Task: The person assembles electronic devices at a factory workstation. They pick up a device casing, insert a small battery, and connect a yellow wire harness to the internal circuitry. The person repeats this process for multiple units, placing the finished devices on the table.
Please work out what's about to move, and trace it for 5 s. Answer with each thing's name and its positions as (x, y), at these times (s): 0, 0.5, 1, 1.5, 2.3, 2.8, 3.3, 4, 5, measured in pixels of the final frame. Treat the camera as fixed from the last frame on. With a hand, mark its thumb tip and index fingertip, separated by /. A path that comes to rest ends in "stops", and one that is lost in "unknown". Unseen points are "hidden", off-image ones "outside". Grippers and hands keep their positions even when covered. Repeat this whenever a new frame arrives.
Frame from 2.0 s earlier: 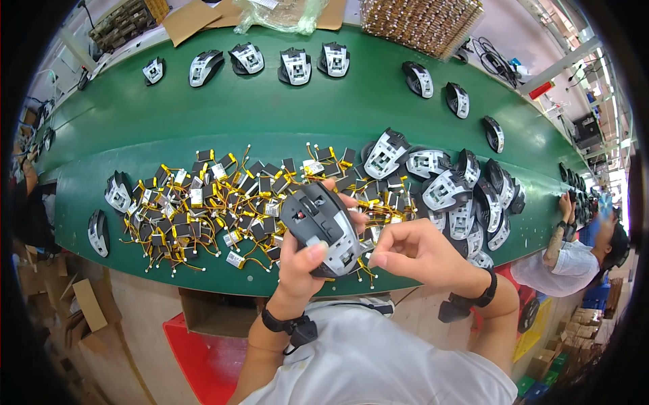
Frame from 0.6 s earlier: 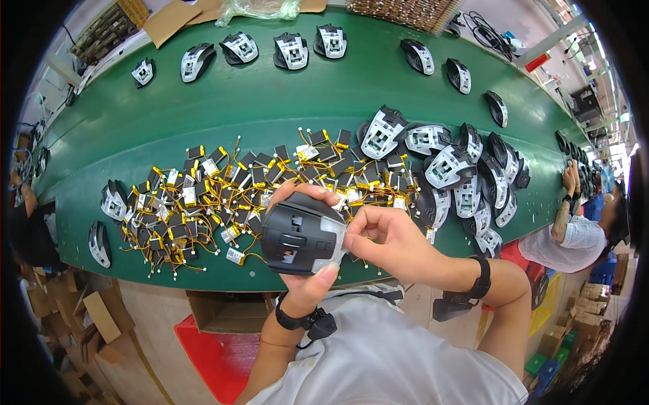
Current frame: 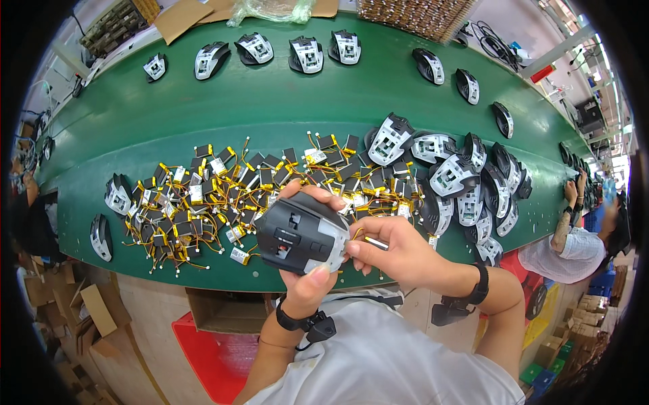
black and silver mouse casing: (302, 235) (301, 207) (302, 205) (315, 208) (312, 207) (309, 217) (311, 215) (325, 209) (320, 209)
small battery with yellow wire: (375, 242) (400, 211) (389, 228) (378, 210) (357, 224) (352, 239) (351, 240) (349, 233) (346, 230)
left hand: (325, 271)/(292, 180) (301, 225)/(299, 157) (296, 213)/(300, 161) (311, 214)/(314, 163) (304, 213)/(309, 162) (315, 245)/(302, 165) (314, 238)/(311, 163) (315, 218)/(337, 168) (302, 208)/(327, 168)
right hand: (347, 246)/(340, 249) (385, 217)/(385, 186) (384, 243)/(383, 208) (370, 225)/(375, 197) (363, 229)/(361, 208) (363, 240)/(362, 235) (361, 240)/(360, 233) (351, 242)/(361, 231) (366, 250)/(349, 237)

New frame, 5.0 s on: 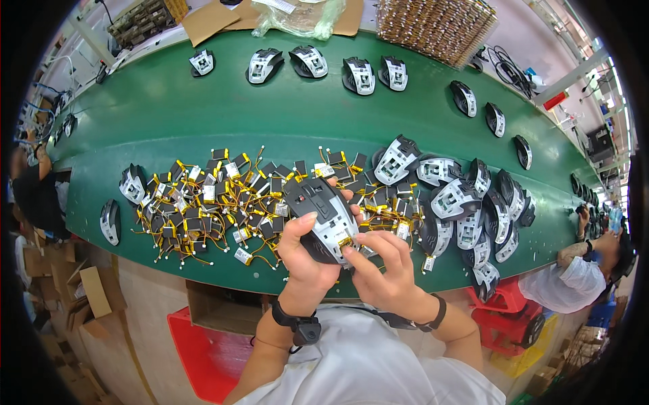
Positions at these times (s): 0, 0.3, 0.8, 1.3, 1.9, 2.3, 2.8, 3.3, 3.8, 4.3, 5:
black and silver mouse casing: (321, 219) (319, 217) (358, 214) (513, 159) (516, 158) stops
black and silver mouse casing: (495, 119) (495, 119) (495, 119) (495, 119) (501, 119) (463, 103) (270, 247) (316, 247) (367, 259) (355, 243) (316, 237)
small battery with yellow wire: (345, 242) (335, 238) (380, 241) hidden hidden hidden hidden hidden hidden hidden hidden
small battery with yellow wire: hidden hidden hidden hidden hidden hidden hidden (402, 232) (437, 271) (392, 282) hidden
left hand: (305, 217)/(333, 182) (294, 209)/(329, 178) (367, 219)/(369, 174) (287, 214)/(284, 175) (264, 214)/(265, 186) (326, 213)/(306, 163) (221, 238)/(287, 192) (267, 235)/(330, 201) (328, 248)/(377, 209) (321, 234)/(364, 199) (290, 227)/(337, 192)
right hand: (362, 263)/(346, 248) (365, 265)/(357, 245) (380, 246)/(368, 211) (523, 163)/(521, 158) (489, 123)/(503, 120) (462, 119)/(459, 94) (433, 252)/(435, 242) (409, 240)/(413, 238) (459, 255)/(451, 257) (392, 272)/(387, 266) (372, 265)/(372, 258)

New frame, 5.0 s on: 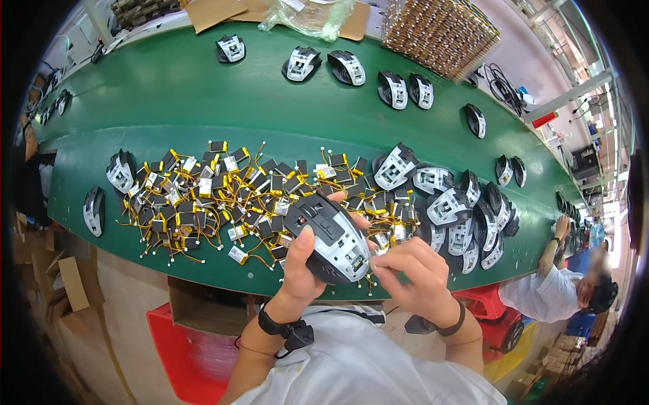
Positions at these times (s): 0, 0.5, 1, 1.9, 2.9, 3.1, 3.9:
left hand: (300, 226)/(342, 194) (296, 222)/(343, 199) (299, 216)/(344, 201) (305, 225)/(332, 195) (317, 286)/(318, 194) (323, 290)/(324, 197) (281, 217)/(323, 181)
right hand: (375, 267)/(377, 260) (364, 270)/(365, 260) (366, 268)/(365, 259) (372, 277)/(360, 263) (349, 270)/(356, 275) (350, 270)/(355, 274) (367, 248)/(363, 232)

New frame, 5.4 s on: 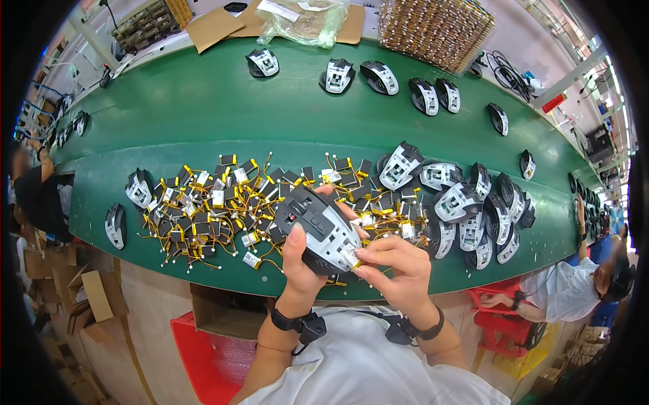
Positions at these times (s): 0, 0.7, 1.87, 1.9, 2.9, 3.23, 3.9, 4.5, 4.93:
black and silver mouse casing: (319, 230) (323, 230) (319, 231) (319, 232) (438, 175) (513, 151) (517, 159) stops
black and silver mouse casing: (498, 118) (498, 118) (498, 118) (498, 118) (498, 118) (498, 118) (498, 118) (529, 138) (441, 90)
black and silver mouse casing: (379, 77) (379, 77) (379, 77) (379, 77) (379, 77) (379, 77) (394, 83) (387, 64) (372, 64)
black and silver mouse casing: (424, 96) (424, 96) (424, 96) (424, 96) (424, 96) (424, 96) (404, 114) (363, 135) (363, 135)
black and silver mouse casing: (448, 95) (448, 95) (448, 95) (448, 95) (448, 95) (448, 95) (444, 109) (398, 101) (383, 93)
small battery with yellow wire: (351, 256) (348, 253) (348, 246) (348, 247) (426, 194) hidden hidden hidden hidden
left hand: (287, 224)/(328, 186) (293, 211)/(341, 194) (283, 216)/(330, 194) (283, 215)/(332, 195) (336, 230)/(343, 185) (308, 209)/(311, 180) (298, 205)/(303, 185) (373, 149)/(375, 106) (395, 123)/(397, 88)
right hand: (355, 270)/(358, 251) (361, 262)/(362, 250) (364, 266)/(352, 253) (364, 267)/(352, 255) (427, 208)/(421, 155) (511, 156)/(512, 152) (408, 93)/(426, 90) (522, 136)/(528, 127) (439, 97)/(442, 76)

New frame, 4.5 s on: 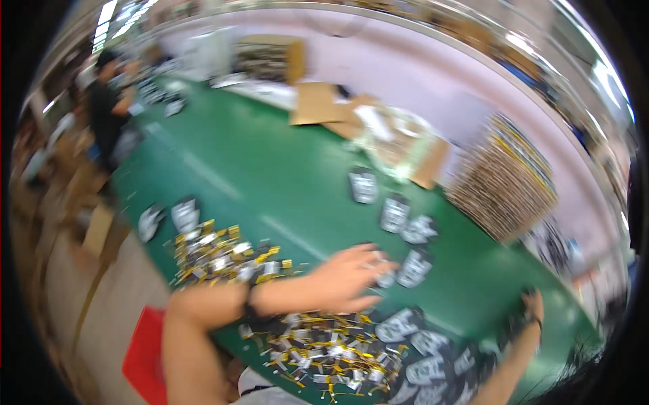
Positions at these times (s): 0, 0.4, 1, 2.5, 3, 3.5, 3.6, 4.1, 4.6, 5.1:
black and silver mouse casing: (529, 298) (463, 244) (386, 211) (258, 188) stops
black and silver mouse casing: (363, 185) (363, 185) (291, 158) (253, 153) stops
black and silver mouse casing: (394, 214) (394, 214) (307, 189) (197, 164) stops
black and silver mouse casing: (419, 230) (410, 208) (393, 188) stops
black and silver mouse casing: (381, 269) (381, 269) (381, 269) (381, 243) (236, 305) (254, 335) (256, 333) (283, 326) (288, 330) (295, 344)
black and silver mouse casing: (414, 267) (409, 239) (332, 212) (219, 168) stops
small battery with yellow wire: hidden hidden hidden hidden hidden hidden (323, 308) (325, 335) (328, 351) (336, 359)
left hand: (375, 301)/(392, 266) (408, 268)/(424, 235) (350, 225)/(355, 192) (325, 177)/(319, 165) (189, 293)/(253, 281) (217, 331)/(263, 318) (220, 330)/(265, 316) (256, 321)/(296, 310) (258, 323)/(301, 308) (271, 340)/(314, 322)
right hand: (524, 295)/(533, 285) (458, 250)/(469, 229) (378, 228)/(380, 191) (368, 261)/(385, 224) (343, 309)/(346, 304) (316, 310)/(320, 303) (318, 311)/(316, 304) (332, 342)/(327, 327) (331, 354)/(330, 347) (338, 361)/(342, 356)

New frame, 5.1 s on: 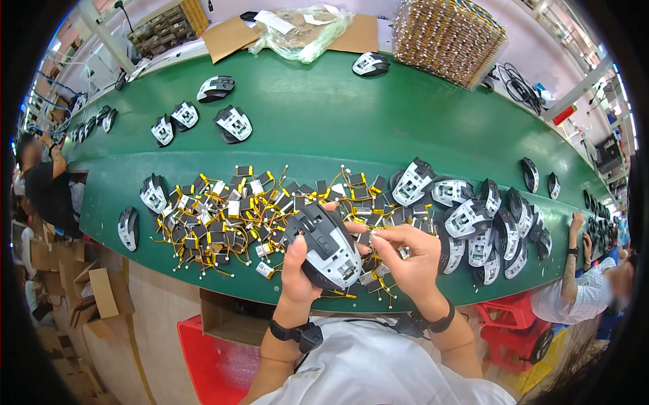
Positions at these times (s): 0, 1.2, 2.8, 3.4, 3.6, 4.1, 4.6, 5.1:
black and silver mouse casing: (324, 247) (334, 272) (343, 251) (336, 245) (328, 246) (323, 257) (319, 250) (329, 239)
small battery with yellow wire: (373, 240) (381, 250) hidden hidden hidden hidden (386, 282) (399, 269)
left hand: (292, 235)/(332, 203) (325, 291)/(349, 229) (310, 219)/(358, 217) (302, 219)/(344, 209) (287, 227)/(335, 202) (303, 278)/(329, 208) (288, 256)/(325, 203) (286, 223)/(331, 199)
right hand: (376, 242)/(378, 233) (383, 249)/(386, 243) (381, 284)/(369, 272) (381, 280)/(362, 265) (382, 280)/(371, 259) (364, 281)/(352, 279) (379, 287)/(369, 272) (373, 273)/(367, 256)

